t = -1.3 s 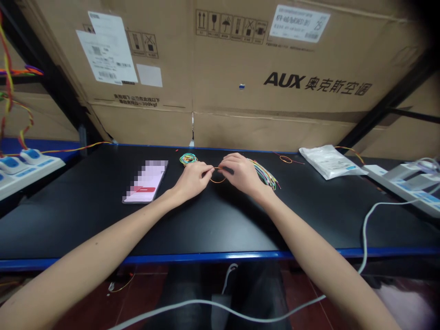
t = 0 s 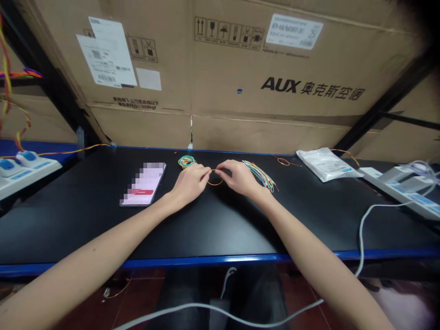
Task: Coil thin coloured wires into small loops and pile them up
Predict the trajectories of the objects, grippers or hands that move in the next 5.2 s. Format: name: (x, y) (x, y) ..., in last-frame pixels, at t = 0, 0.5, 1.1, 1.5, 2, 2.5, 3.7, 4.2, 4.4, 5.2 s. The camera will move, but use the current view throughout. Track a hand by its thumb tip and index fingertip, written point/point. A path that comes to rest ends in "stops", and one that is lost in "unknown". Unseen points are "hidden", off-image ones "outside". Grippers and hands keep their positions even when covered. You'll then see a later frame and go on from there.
right hand: (217, 173)/(216, 173) (218, 172)/(215, 178) (217, 171)/(214, 177) (217, 170)/(215, 173) (216, 173)/(215, 171) (218, 170)/(215, 179) (216, 174)/(214, 175) (216, 173)/(216, 180) (215, 174)/(214, 175) (217, 173)/(216, 181)

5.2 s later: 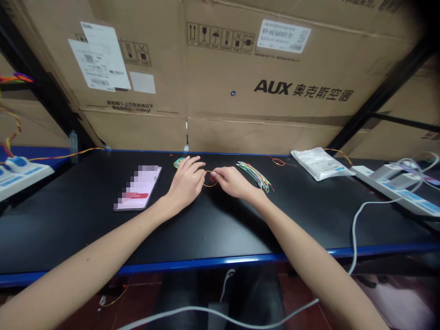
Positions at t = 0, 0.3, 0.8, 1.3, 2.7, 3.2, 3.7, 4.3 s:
right hand: (212, 175)/(212, 183) (212, 174)/(211, 174) (212, 174)/(212, 178) (211, 174)/(211, 176) (213, 172)/(211, 175) (212, 176)/(212, 180) (211, 173)/(209, 186) (213, 174)/(211, 177)

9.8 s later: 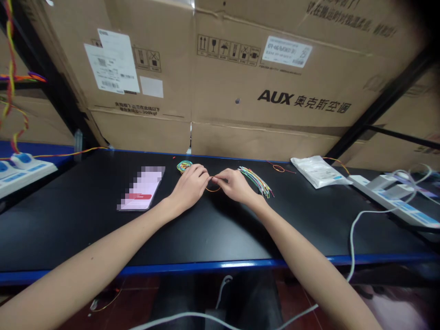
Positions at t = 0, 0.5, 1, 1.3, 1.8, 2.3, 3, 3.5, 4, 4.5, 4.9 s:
left hand: (208, 179)/(209, 182) (209, 176)/(208, 185) (210, 176)/(210, 181) (210, 176)/(209, 186) (211, 177)/(211, 182) (207, 175)/(207, 182) (208, 177)/(209, 179) (208, 177)/(207, 188) (209, 178)/(209, 181) (215, 185)/(216, 167) (216, 187)/(216, 170)
right hand: (213, 179)/(213, 186) (214, 178)/(214, 179) (214, 177)/(210, 184) (214, 178)/(211, 179) (215, 175)/(212, 176) (213, 176)/(212, 181) (212, 178)/(211, 187) (214, 179)/(216, 182) (215, 178)/(215, 188) (216, 173)/(216, 181) (217, 175)/(215, 181)

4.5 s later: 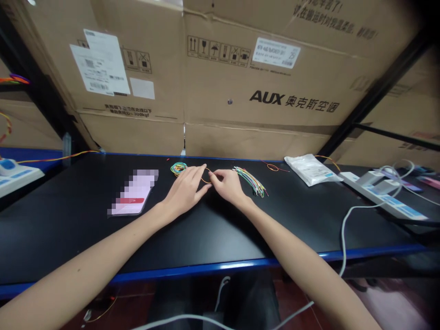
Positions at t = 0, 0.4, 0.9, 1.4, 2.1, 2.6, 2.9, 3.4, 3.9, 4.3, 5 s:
thin orange wire loop: (206, 176) (206, 179) (206, 180) (217, 182) (217, 177) (223, 174) (220, 174) (216, 175) (199, 169) (180, 162) (181, 168)
left hand: (209, 186)/(210, 168) (211, 188)/(210, 171) (207, 186)/(206, 172) (213, 188)/(208, 164) (214, 203)/(212, 184) (210, 193)/(209, 182) (206, 188)/(205, 181) (210, 184)/(209, 183) (195, 172)/(197, 174) (172, 164)/(174, 165) (179, 166)/(179, 158)
right hand: (211, 174)/(211, 182) (211, 176)/(210, 182) (211, 167)/(205, 177) (232, 165)/(211, 166) (236, 156)/(209, 160) (234, 161)/(221, 159) (233, 159)/(218, 162) (220, 167)/(214, 165) (217, 166)/(212, 164) (217, 170)/(212, 168) (213, 175)/(209, 173)

